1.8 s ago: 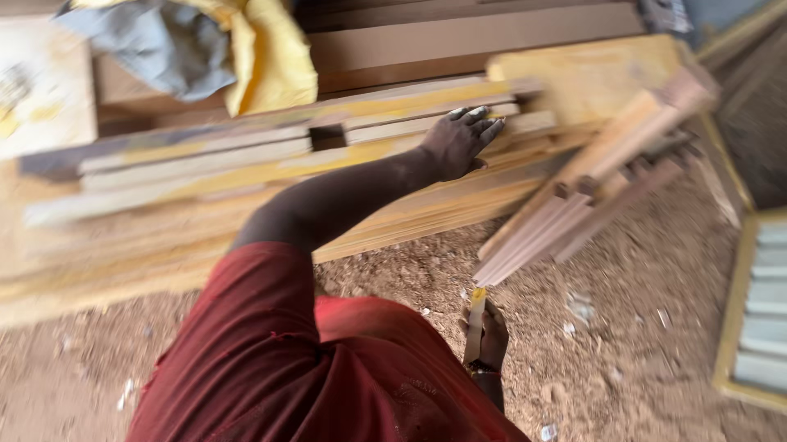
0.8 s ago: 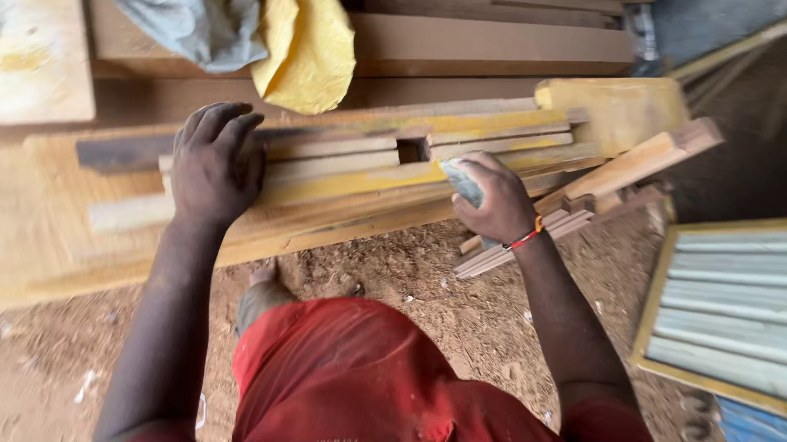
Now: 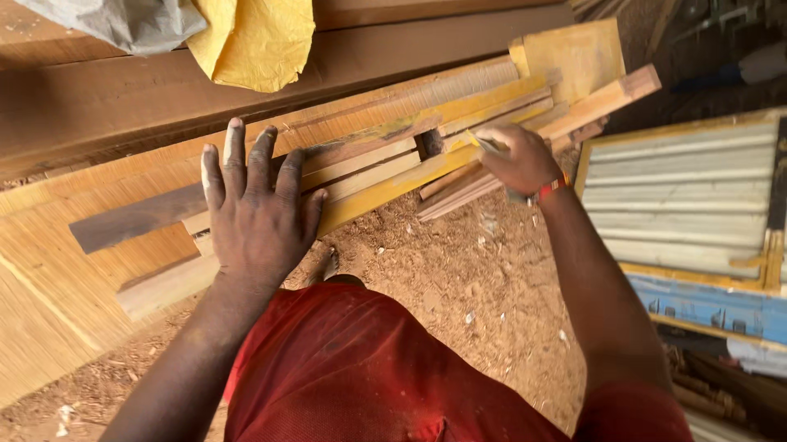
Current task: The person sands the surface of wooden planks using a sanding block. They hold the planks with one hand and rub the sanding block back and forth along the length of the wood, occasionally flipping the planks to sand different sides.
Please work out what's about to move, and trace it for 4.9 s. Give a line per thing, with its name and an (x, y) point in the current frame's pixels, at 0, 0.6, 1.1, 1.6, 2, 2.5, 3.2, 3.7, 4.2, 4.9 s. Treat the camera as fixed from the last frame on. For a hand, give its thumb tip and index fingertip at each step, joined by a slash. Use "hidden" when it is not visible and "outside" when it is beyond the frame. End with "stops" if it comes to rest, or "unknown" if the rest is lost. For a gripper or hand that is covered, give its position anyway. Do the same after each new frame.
metal putty scraper blade with yellow filler: (497, 152) (496, 210) (498, 233) (542, 218) (516, 157) (500, 144) (463, 178) (474, 242) (473, 234) (531, 148)
left hand: (321, 191)/(295, 150) (329, 193)/(303, 144) (447, 145)/(464, 79) (514, 99)/(520, 31) (372, 144)/(353, 84) (338, 166)/(314, 106) (347, 172)/(318, 110) (376, 181)/(357, 118) (495, 186)/(526, 146) (362, 203)/(351, 181)
right hand: (482, 154)/(481, 130) (488, 196)/(475, 179) (503, 218)/(487, 199) (558, 206)/(530, 183) (509, 167)/(514, 131) (485, 140)/(486, 124) (456, 168)/(454, 169) (470, 239)/(462, 227) (463, 236)/(458, 219) (521, 155)/(518, 125)

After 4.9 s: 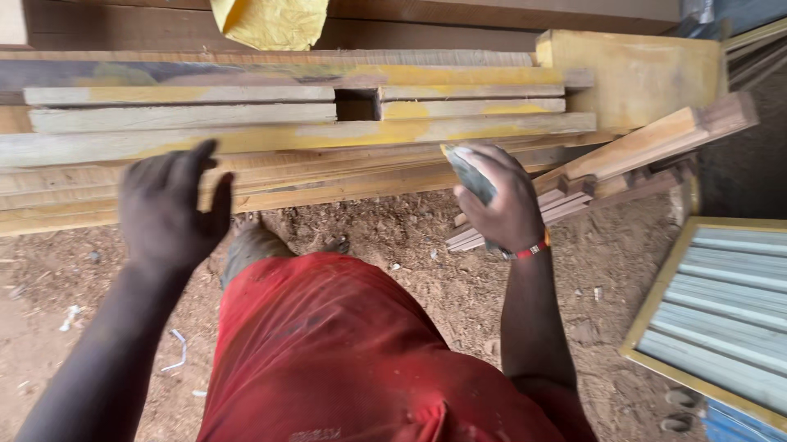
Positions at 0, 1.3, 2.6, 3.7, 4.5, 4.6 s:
metal putty scraper blade with yellow filler: (475, 182) (437, 199) (444, 177) (493, 184) (380, 265) (378, 286)
left hand: (230, 174)/(215, 144) (120, 156)/(119, 135) (273, 282)/(288, 251) (194, 234)/(213, 207) (223, 250)/(247, 228) (238, 254)/(260, 232)
right hand: (461, 186)/(465, 150) (423, 173)/(430, 180) (426, 181)/(456, 158) (481, 156)/(498, 160) (369, 260)/(367, 251) (368, 278)/(370, 270)

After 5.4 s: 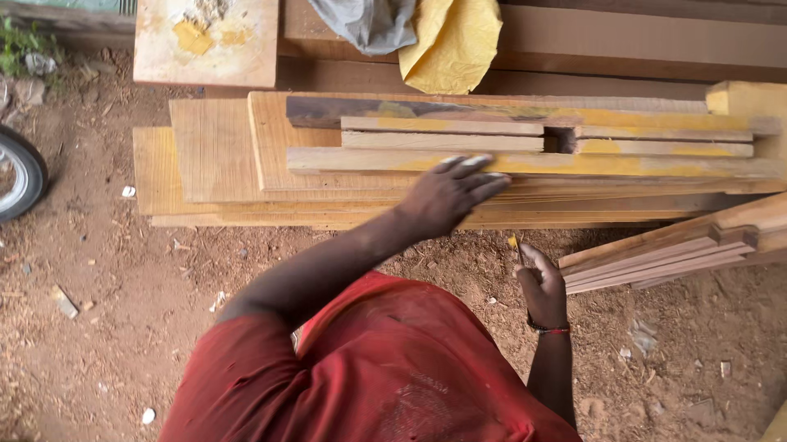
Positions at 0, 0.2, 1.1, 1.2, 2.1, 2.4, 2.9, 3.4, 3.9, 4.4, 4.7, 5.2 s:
metal putty scraper blade with yellow filler: (521, 259) (504, 249) (370, 180) (380, 169) (440, 174) (448, 179) (473, 173) (396, 179) (347, 196) (337, 184) (337, 194) (351, 177)
left hand: (469, 206)/(506, 176) (349, 191)/(372, 168) (322, 135)/(329, 102) (319, 136)/(326, 103) (324, 153)/(330, 110) (318, 148)/(329, 112) (317, 146)/(331, 112) (305, 139)/(315, 112) (306, 150)/(317, 116) stops
right hand: (517, 267)/(522, 244) (501, 238)/(500, 210) (367, 189)/(372, 152) (373, 179)/(380, 146) (435, 185)/(445, 153) (442, 188)/(452, 154) (458, 159)/(467, 160) (385, 166)/(398, 171) (336, 200)/(352, 169) (335, 194)/(341, 155) (334, 197)/(344, 162) (341, 177)/(351, 154)

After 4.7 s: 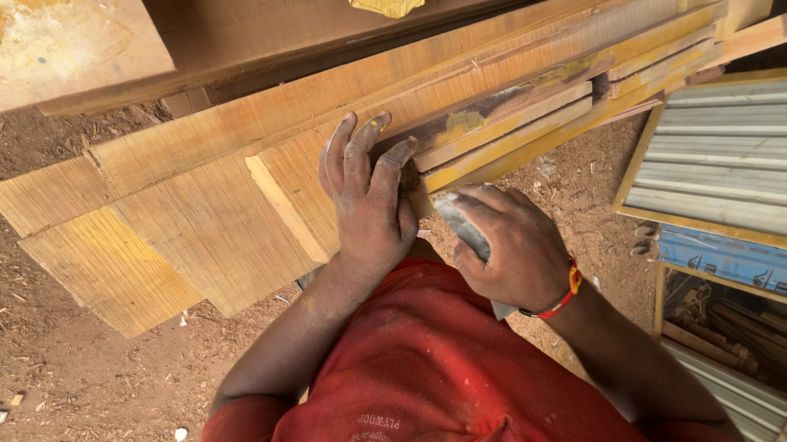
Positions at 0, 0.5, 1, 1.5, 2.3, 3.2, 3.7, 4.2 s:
metal putty scraper blade with yellow filler: (467, 236) (488, 215) (453, 233) (534, 231) (523, 185) (517, 179) (530, 162) (512, 228)
left hand: (391, 189)/(406, 143) (388, 190)/(408, 147) (396, 187)/(390, 136) (430, 194)/(437, 153) (422, 195)/(427, 161) (420, 188)/(422, 158) (419, 183)/(422, 150) (422, 183)/(420, 144)
right hand: (460, 238)/(454, 191) (473, 218)/(464, 180) (444, 236)/(437, 211) (521, 237)/(515, 200) (512, 193)/(516, 151) (506, 190)/(509, 146) (513, 146)/(506, 135) (502, 230)/(488, 205)

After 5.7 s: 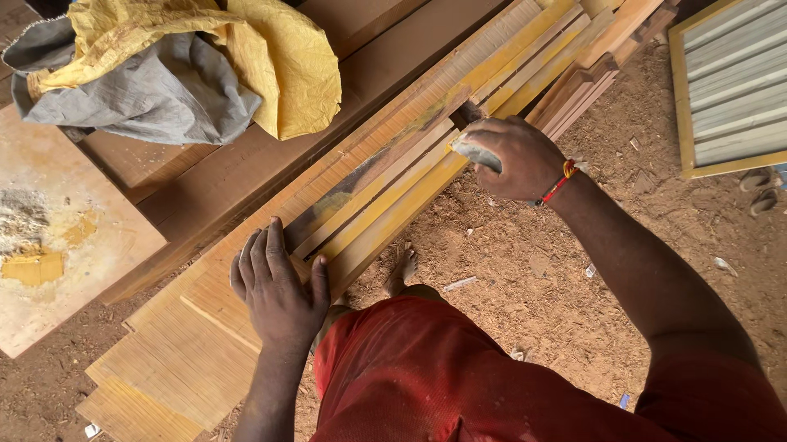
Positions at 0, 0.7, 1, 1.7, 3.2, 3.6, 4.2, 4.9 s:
metal putty scraper blade with yellow filler: (480, 155) (481, 165) (498, 135) (502, 213) (356, 168) (303, 186) (308, 181) (302, 183)
left hand: (321, 254)/(271, 220) (320, 251)/(267, 223) (317, 246)/(261, 221) (372, 212)/(336, 161) (264, 246)/(215, 238) (236, 264)/(202, 267) (232, 251)/(202, 255) (225, 250)/(191, 255)
right hand: (480, 172)/(471, 138) (500, 171)/(468, 162) (515, 144)/(487, 131) (516, 227)/(495, 203) (380, 175)/(345, 186) (320, 194)/(319, 213) (327, 192)/(323, 211) (325, 196)/(317, 204)

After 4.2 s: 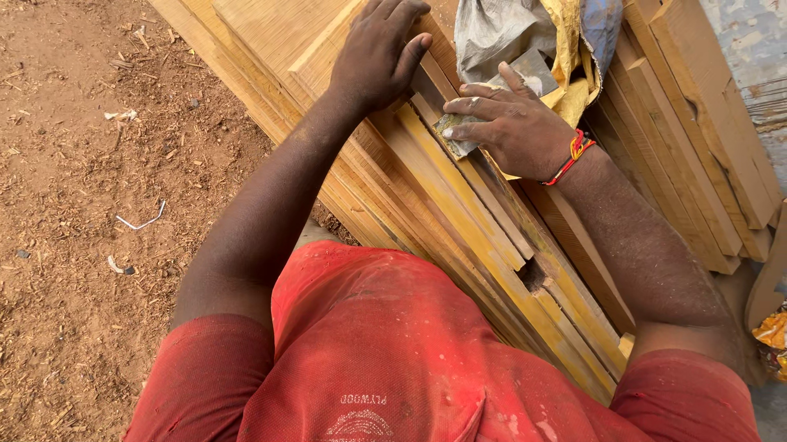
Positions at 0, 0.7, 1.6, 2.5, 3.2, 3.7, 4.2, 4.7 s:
metal putty scraper blade with yellow filler: (489, 114) (488, 108) (482, 132) (517, 263) (530, 275) (595, 266) (538, 176) (561, 201)
left hand: (426, 35)/(422, 8) (430, 27)/outside (438, 36)/(442, 6) (470, 133)/(471, 121) (499, 139)/(516, 134) (483, 225)/(516, 197) (392, 173)/(409, 158) (387, 162)/(402, 151)
right hand: (476, 135)/(453, 134) (472, 133)/(461, 128) (475, 152)/(471, 130) (499, 271)/(499, 244) (533, 275)/(533, 243) (618, 264)/(609, 229) (522, 197)/(515, 174) (543, 222)/(550, 199)

